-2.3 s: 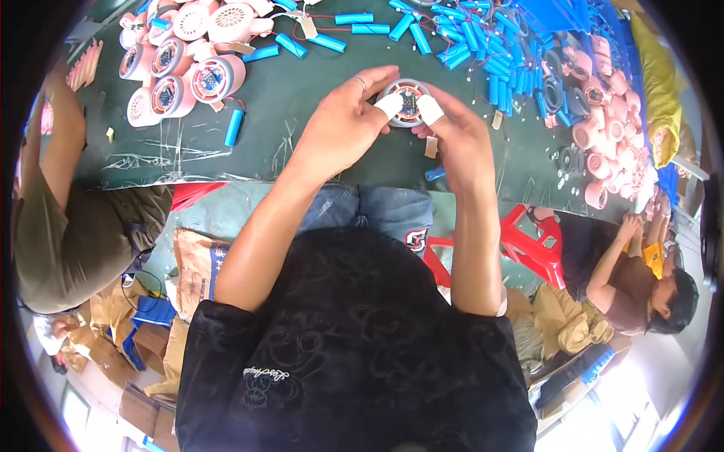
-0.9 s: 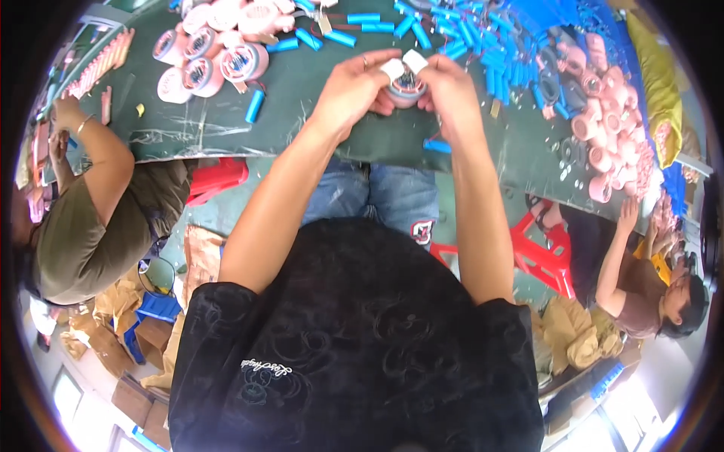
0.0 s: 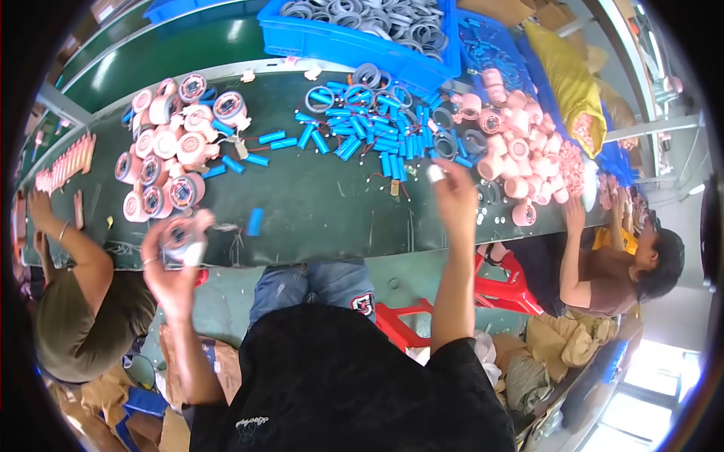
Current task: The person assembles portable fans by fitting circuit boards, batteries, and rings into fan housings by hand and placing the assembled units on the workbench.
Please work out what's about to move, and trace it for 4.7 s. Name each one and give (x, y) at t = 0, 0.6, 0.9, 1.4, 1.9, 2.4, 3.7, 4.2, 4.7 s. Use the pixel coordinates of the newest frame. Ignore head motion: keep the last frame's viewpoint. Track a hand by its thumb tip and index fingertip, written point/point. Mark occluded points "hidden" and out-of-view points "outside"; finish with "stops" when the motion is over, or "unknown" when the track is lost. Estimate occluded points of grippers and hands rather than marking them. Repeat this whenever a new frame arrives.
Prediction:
pink fan housing with grey ring: (179, 236) (125, 224) (116, 219) stops
pink fan housing: hidden hidden (464, 185) (338, 216) (332, 207) (334, 216) (338, 201) (338, 202) (321, 184)
blue battery: (256, 221) (179, 237) (155, 238) stops
left hand: (197, 245)/(166, 223) (136, 216)/(120, 215) (175, 228)/(152, 208) (312, 232)/(307, 197) (300, 238)/(309, 221) (320, 244)/(324, 233) (319, 234)/(319, 227) (318, 238)/(318, 230) (315, 228)/(315, 204)
right hand: (441, 179)/(439, 161) (514, 173)/(526, 154) (458, 197)/(464, 174) (344, 247)/(356, 208) (356, 223)/(349, 185) (308, 165)/(289, 147) (388, 143)/(381, 124) (388, 174)/(376, 161) (412, 205)/(413, 175)

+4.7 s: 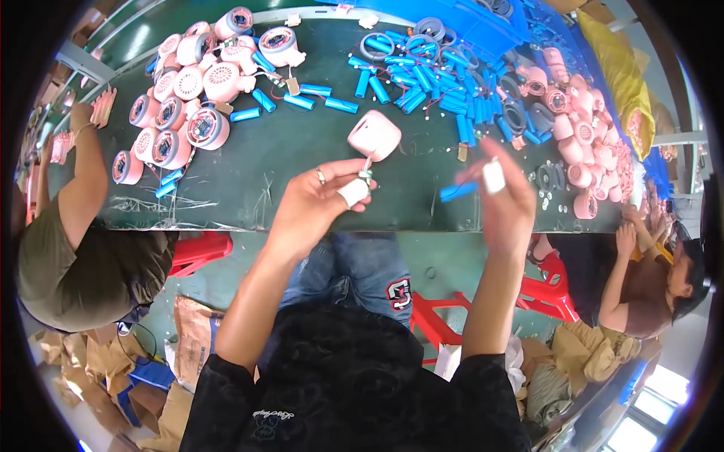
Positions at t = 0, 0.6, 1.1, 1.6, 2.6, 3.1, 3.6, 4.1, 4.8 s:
pink fan housing: (374, 134) (356, 150) (350, 143) (349, 140) (349, 141) (350, 141) (359, 132) (373, 173) (358, 203)
blue battery: (458, 191) (427, 219) (402, 241) (412, 228) (405, 222) (407, 222) (406, 196) (414, 180) (401, 203)
left hand: (362, 187)/(364, 159) (384, 216)/(392, 204) (380, 202)/(388, 193) (369, 193)/(372, 170) (363, 190)/(374, 168) (365, 191)/(375, 170) (369, 172)/(394, 141) (381, 145)/(390, 135) (375, 156)/(384, 149)
right hand: (485, 170)/(485, 136) (400, 224)/(412, 203) (401, 209)/(394, 200) (397, 197)/(395, 187) (394, 195)/(392, 185) (399, 197)/(395, 185) (417, 179)/(418, 161) (416, 160)/(414, 143) (401, 171)/(402, 156)

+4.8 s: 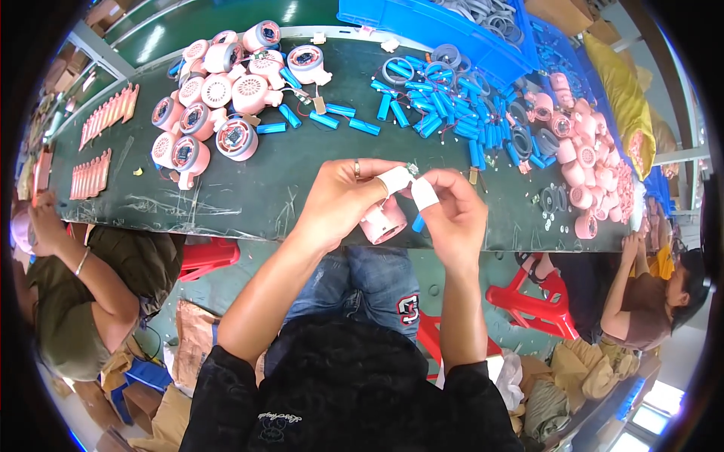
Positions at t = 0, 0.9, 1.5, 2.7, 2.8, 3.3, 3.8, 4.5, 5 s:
pink fan housing: (382, 220) (386, 225) (368, 176) (372, 177) (373, 179) (370, 171) (370, 171) (364, 177) (369, 179)
blue battery: (419, 223) (421, 213) (437, 230) (439, 231) (439, 231) (439, 231) hidden hidden hidden
grey plastic ring: hidden hidden hidden (470, 76) (477, 109) (455, 176) (447, 193) (399, 170) (386, 168)
left hand: (397, 178)/(405, 171) (411, 201)/(414, 154) (368, 165)/(391, 142) (386, 200)/(392, 158) (385, 199)/(390, 154) (406, 217)/(422, 189) (411, 219)/(430, 211) (373, 204)/(356, 153) (370, 202)/(351, 154)
right hand: (420, 193)/(421, 179) (434, 181)/(437, 171) (447, 198)/(448, 193) (501, 105)/(488, 92) (505, 146)/(495, 119) (457, 221)/(477, 173) (445, 243)/(452, 175) (388, 207)/(389, 148) (382, 204)/(376, 149)

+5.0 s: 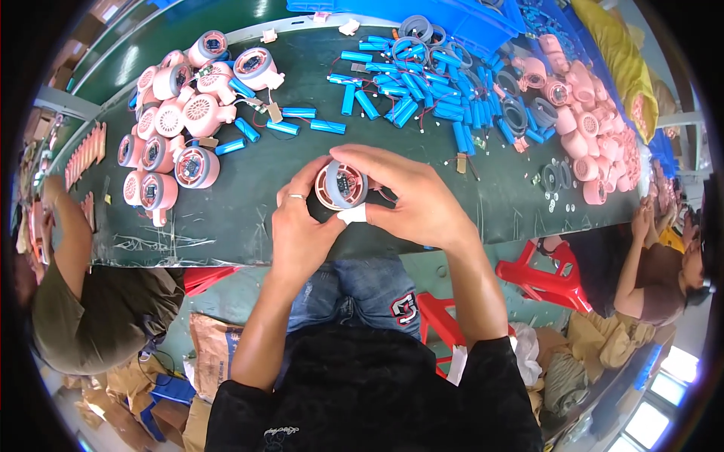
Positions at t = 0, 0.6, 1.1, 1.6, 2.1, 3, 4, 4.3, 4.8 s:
pink fan housing: (340, 185) (339, 186) (343, 182) (343, 187) (348, 179) (149, 236) (115, 205) stops
pink fan housing: hidden hidden hidden hidden hidden hidden (551, 63) (528, 114) (322, 178)
blue battery: hidden (427, 245) (427, 245) (426, 246) (426, 247) hidden (147, 217) stops
grey plastic ring: (344, 184) (337, 187) (344, 182) (344, 188) (347, 179) (148, 238) (113, 204) stops
left hand: (349, 207)/(319, 159) (339, 211)/(315, 152) (343, 198)/(328, 150) (335, 185)/(331, 151) (357, 191)/(335, 141) (162, 232)/(134, 233) (176, 240)/(144, 225) (346, 211)/(322, 134) (326, 194)/(303, 158)
right hand: (358, 213)/(339, 154) (369, 193)/(328, 160) (368, 168)/(363, 168) (349, 164)/(357, 170) (369, 156)/(362, 157) (579, 142)/(584, 121) (546, 73)/(547, 49) (539, 133)/(526, 47) (401, 219)/(395, 164)

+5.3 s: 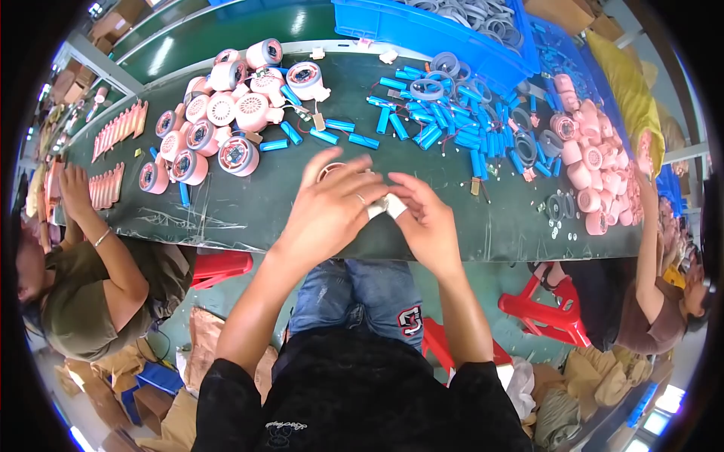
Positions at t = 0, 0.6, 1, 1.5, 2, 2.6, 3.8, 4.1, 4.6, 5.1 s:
pink fan housing: (333, 175) (352, 229) (360, 235) (358, 236) (373, 224) (376, 225) stops
blue battery: hidden hidden (373, 102) (413, 134) (457, 174) hidden hidden (420, 204) stops
left hand: (369, 211)/(383, 182) (379, 188)/(387, 172) (378, 189)/(383, 178) (369, 191)/(375, 175) (367, 182)/(379, 161) (394, 169)/(394, 164) (395, 177)/(400, 161) stops
right hand: (397, 205)/(396, 174) (447, 178)/(443, 158) (402, 116)/(391, 102) (372, 82)/(367, 72) (447, 141)/(440, 127) (422, 187)/(406, 161) (417, 179)/(417, 171) (411, 178)/(409, 172) stops

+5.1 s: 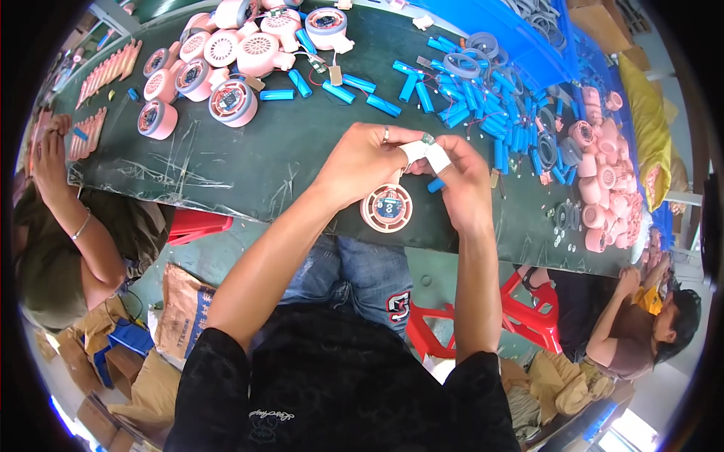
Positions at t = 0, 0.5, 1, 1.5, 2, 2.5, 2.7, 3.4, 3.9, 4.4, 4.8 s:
pink fan housing: (387, 207) (371, 160) (387, 161) (388, 157) (388, 157) (397, 170) (395, 170) (392, 171) (396, 172) (392, 172) (400, 174)
blue battery: (436, 184) (462, 193) (457, 190) (457, 190) (457, 190) (457, 190) hidden hidden hidden hidden hidden
grey plastic ring: hidden hidden (481, 53) (495, 152) (450, 191) (430, 172) (416, 167) (406, 173) (398, 171) (390, 173) (401, 175)
left hand: (412, 154)/(419, 141) (368, 192)/(400, 143) (379, 199)/(416, 153) (405, 203)/(427, 167) (416, 218)/(434, 210) (390, 200)/(393, 148) (388, 201)/(389, 148) (385, 200)/(378, 143) (388, 200)/(370, 128) (382, 172)/(379, 133) (377, 180)/(380, 136)
right hand: (429, 152)/(427, 146) (480, 181)/(480, 167) (488, 77)/(482, 66) (513, 195)/(503, 169) (441, 232)/(449, 217) (423, 201)/(437, 140) (415, 199)/(424, 139) (408, 206)/(417, 143) (407, 202)/(409, 144) (421, 186)/(400, 143) (420, 166)/(413, 152)

